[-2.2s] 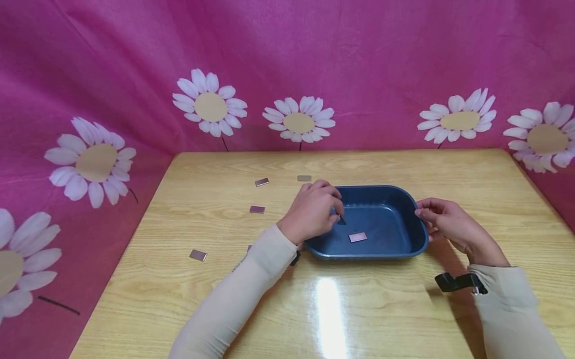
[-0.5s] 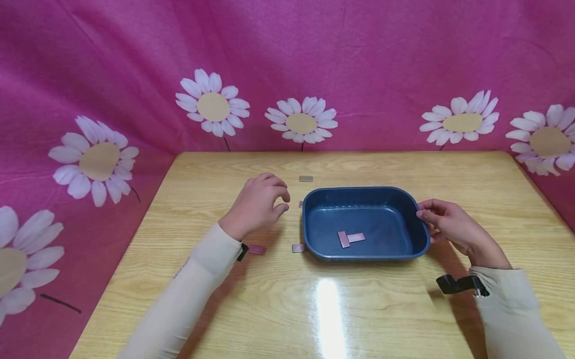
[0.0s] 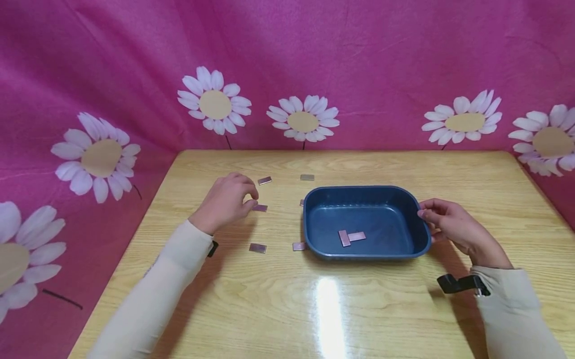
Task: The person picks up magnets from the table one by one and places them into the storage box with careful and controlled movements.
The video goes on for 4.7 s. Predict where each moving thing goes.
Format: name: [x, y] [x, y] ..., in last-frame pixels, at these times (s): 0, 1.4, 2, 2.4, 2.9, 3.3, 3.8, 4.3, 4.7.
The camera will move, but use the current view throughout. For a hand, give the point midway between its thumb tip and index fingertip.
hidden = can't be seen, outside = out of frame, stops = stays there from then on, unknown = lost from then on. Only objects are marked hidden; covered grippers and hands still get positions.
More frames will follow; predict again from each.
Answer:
small rectangular silver magnet: hidden [202, 252] [201, 249] [201, 245] [207, 240] [213, 229] [233, 220] [246, 212] [263, 203]
left hand: [261, 201] [209, 248] [206, 246] [206, 245] [209, 239] [218, 230] [236, 218] [249, 210] [266, 204]

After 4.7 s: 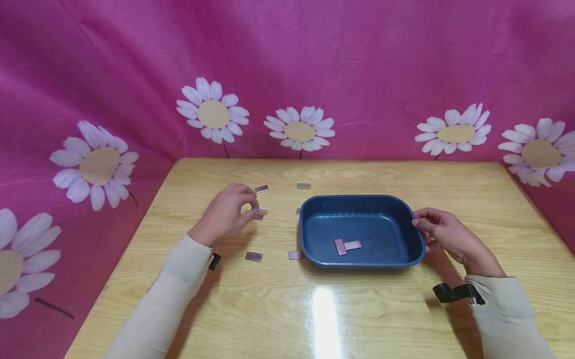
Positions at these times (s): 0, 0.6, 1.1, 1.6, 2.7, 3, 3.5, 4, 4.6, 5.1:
small rectangular silver magnet: [260, 210] [264, 210] [277, 207] [295, 209] [331, 219] [334, 219] [334, 217] [317, 234] stops
left hand: [263, 212] [267, 211] [278, 207] [296, 209] [331, 216] [334, 217] [333, 215] [329, 212] [298, 204] [265, 201]

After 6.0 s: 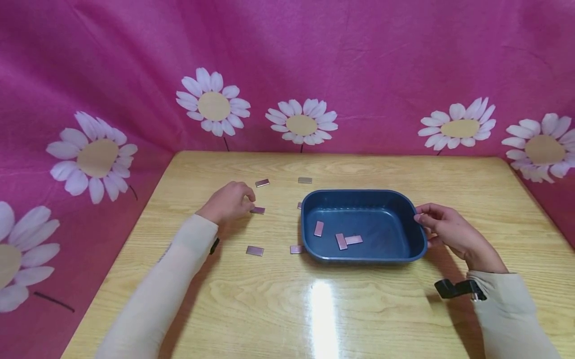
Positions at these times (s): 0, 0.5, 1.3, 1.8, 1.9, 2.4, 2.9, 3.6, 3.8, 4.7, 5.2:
small rectangular silver magnet: [258, 210] [258, 211] [256, 210] [254, 208] [254, 206] [258, 201] [272, 202] [297, 196] [300, 196] [323, 196] [343, 200]
left hand: [259, 203] [261, 207] [259, 210] [256, 207] [256, 206] [259, 202] [272, 201] [295, 197] [299, 197] [319, 197] [340, 199]

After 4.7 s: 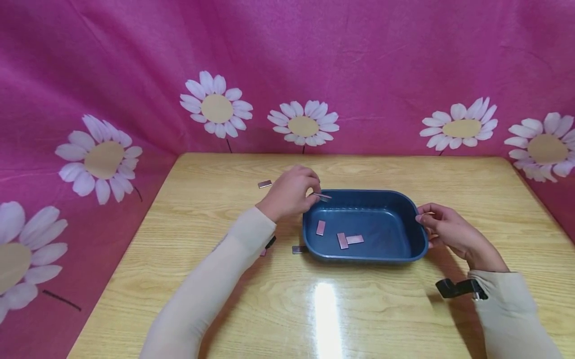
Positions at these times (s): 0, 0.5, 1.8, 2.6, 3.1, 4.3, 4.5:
small rectangular silver magnet: [324, 196] [345, 200] [355, 230] stops
left hand: [321, 197] [342, 199] [327, 194] [280, 192] [268, 192] [259, 192] [259, 190]

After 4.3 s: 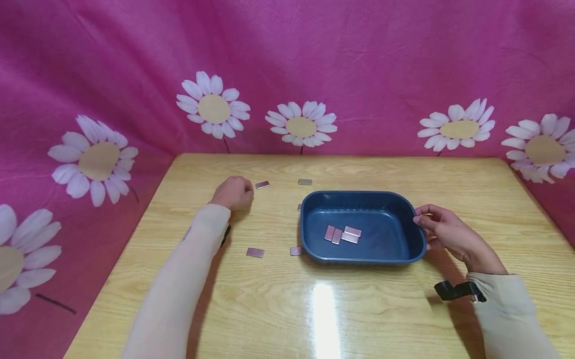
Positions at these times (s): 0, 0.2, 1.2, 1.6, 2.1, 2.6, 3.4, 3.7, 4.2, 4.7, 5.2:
small rectangular silver magnet: [262, 184] [262, 184] [263, 184] [263, 185] [263, 187] [262, 187] [266, 179] [272, 180] [281, 183] [299, 188] [316, 193]
left hand: [256, 193] [256, 191] [262, 186] [264, 186] [262, 189] [263, 189] [267, 181] [273, 182] [281, 183] [297, 188] [316, 193]

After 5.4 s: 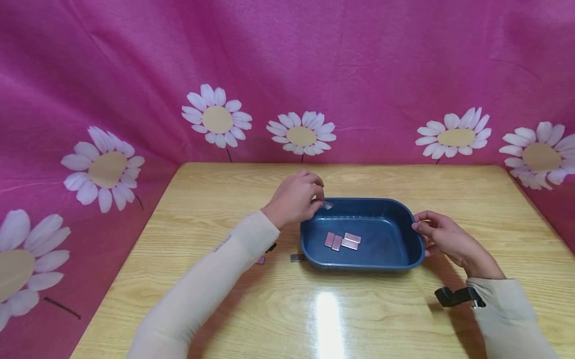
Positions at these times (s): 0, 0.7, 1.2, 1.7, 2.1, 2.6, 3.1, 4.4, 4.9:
small rectangular silver magnet: [327, 204] [346, 212] [344, 216] [342, 236] stops
left hand: [324, 202] [345, 209] [344, 214] [345, 213] [334, 207] [313, 194] [293, 194] [304, 188] [303, 190]

